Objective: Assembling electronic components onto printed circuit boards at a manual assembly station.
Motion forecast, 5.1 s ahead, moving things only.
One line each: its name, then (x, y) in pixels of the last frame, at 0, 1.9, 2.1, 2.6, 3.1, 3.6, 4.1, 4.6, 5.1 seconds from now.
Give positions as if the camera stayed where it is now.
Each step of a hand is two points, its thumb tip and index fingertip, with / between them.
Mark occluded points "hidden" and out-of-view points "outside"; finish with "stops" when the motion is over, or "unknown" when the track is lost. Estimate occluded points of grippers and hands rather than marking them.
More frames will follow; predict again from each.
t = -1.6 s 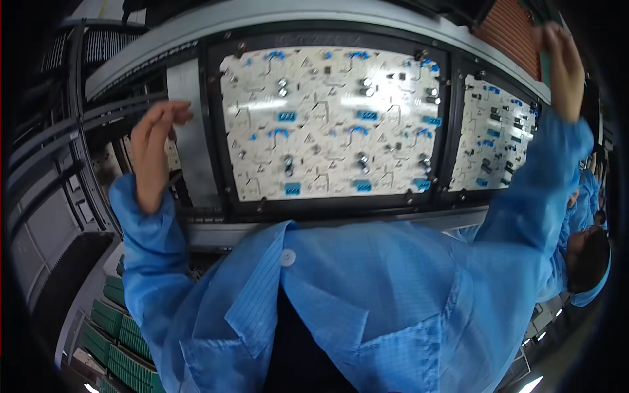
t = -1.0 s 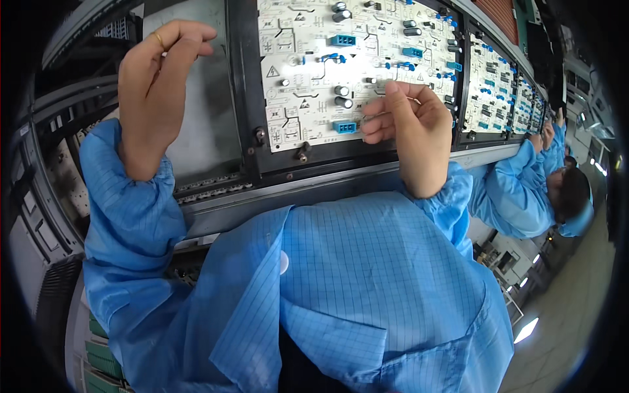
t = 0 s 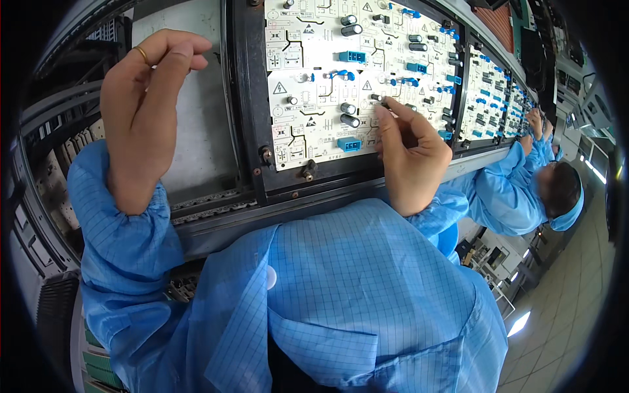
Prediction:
left hand: (188, 49)/(206, 45) (208, 105)/(240, 88) (208, 108)/(237, 95) (210, 108)/(237, 94) (210, 115)/(236, 105) (212, 117)/(238, 107) (209, 121)/(235, 108) (209, 110)/(228, 110) (208, 105)/(228, 111)

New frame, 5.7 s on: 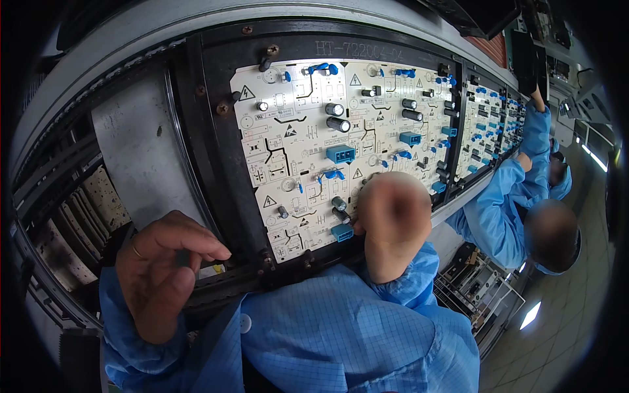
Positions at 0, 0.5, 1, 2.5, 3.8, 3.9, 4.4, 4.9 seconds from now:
small black capacitor: hidden hidden hidden hidden (289, 99) (286, 99) (270, 107) (283, 105)
left hand: (189, 275)/(210, 239) (187, 273)/(207, 240) (175, 262)/(198, 226) (161, 187)/(174, 170) (227, 255)/(223, 252) (227, 254)/(224, 252) (221, 259)/(220, 251) (226, 269)/(225, 259)
right hand: (376, 182)/(378, 183) (374, 182)/(374, 182) (392, 202)/(387, 177) (494, 124)/(482, 109) (319, 79)/(316, 82) (317, 81)/(314, 89) (297, 91)/(300, 99) (301, 95)/(312, 103)

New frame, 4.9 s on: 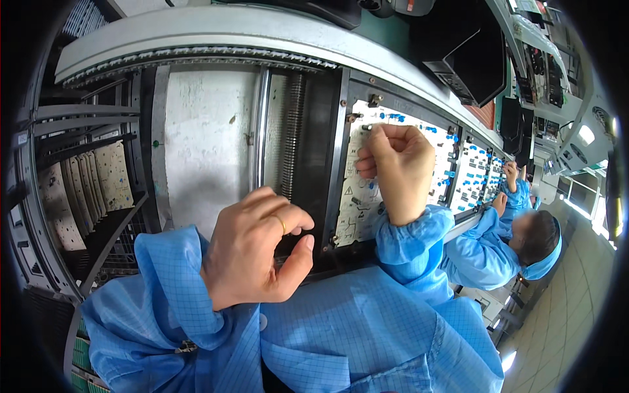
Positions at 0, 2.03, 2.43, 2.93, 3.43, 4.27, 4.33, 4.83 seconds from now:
small black capacitor: hidden hidden (378, 198) (365, 199) (364, 199) (361, 195) (363, 193) hidden
left hand: (301, 240)/(303, 230) (248, 172)/(253, 166) (290, 262)/(293, 246) (296, 291)/(292, 268) (299, 296)/(295, 276) (290, 293)/(289, 273) (290, 294)/(290, 272) (208, 201)/(206, 184)
right hand: (376, 126)/(377, 134) (475, 188)/(470, 177) (380, 207)/(377, 200) (365, 202)/(368, 201) (365, 202)/(367, 204) (360, 200)/(364, 204) (364, 203)/(372, 199) (356, 308)/(336, 297)

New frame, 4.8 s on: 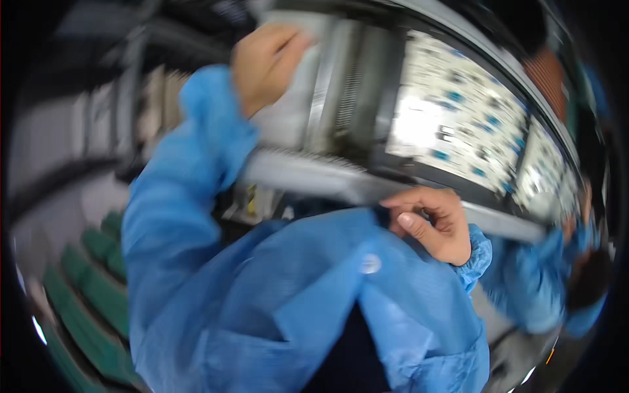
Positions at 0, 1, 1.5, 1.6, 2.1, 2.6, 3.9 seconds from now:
black PCB carrier pallet: hidden (218, 246) (145, 241) (158, 117) (250, 52) (250, 52) (442, 139)
left hand: (299, 50)/(301, 46) (204, 306)/(206, 294) (57, 289)/(47, 273) (32, 165)/(50, 169) (164, 26)/(160, 63) (172, 33)/(171, 38) unknown
right hand: (403, 218)/(386, 199) (239, 259)/(227, 244) (254, 390)/outside (407, 234)/(308, 104) (330, 65)/(325, 55) (297, 98)/(314, 53) (588, 132)/(589, 136)

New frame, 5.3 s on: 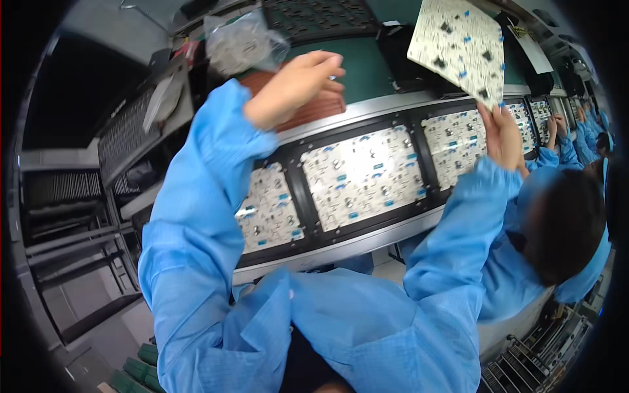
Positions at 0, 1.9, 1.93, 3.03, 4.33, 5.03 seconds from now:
white circuit board panel: (460, 47) (243, 191) (244, 191) (247, 208) (243, 203) (249, 208)
left hand: (338, 60)/(340, 62) (199, 264)/(189, 263) (201, 261)/(191, 258) (200, 250)/(193, 240) (196, 240)/(187, 226) (237, 178)/(232, 174)
right hand: (495, 106)/(491, 98) (277, 133)/(261, 127) (278, 133)/(262, 127) (282, 150)/(271, 143) (267, 153)/(260, 149) (378, 150)/(371, 136)

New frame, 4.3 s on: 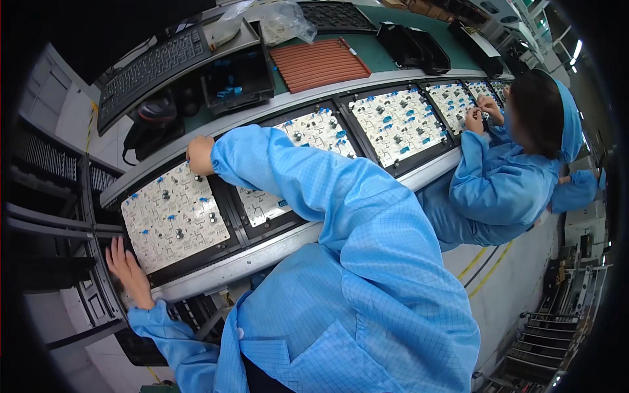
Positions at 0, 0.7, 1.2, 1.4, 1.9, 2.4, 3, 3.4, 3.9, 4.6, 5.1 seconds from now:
left hand: (129, 251)/(122, 236) (156, 178)/(157, 181) (155, 176)/(155, 184) (153, 176)/(153, 185) (153, 175)/(152, 182) (146, 185)/(146, 185) (149, 177)/(151, 171) (150, 174)/(153, 171) (158, 176)/(159, 167) (149, 186)/(152, 175) (170, 182)/(169, 174)
right hand: (194, 165)/(190, 163) (280, 120)/(274, 112) (406, 58)/(408, 64) (408, 57)/(405, 63) (415, 55)/(413, 62) (403, 57)/(398, 51) (241, 158)/(217, 165) (244, 182)/(220, 202) (251, 190)/(226, 211) (191, 159)/(191, 155) (218, 129)/(213, 128)

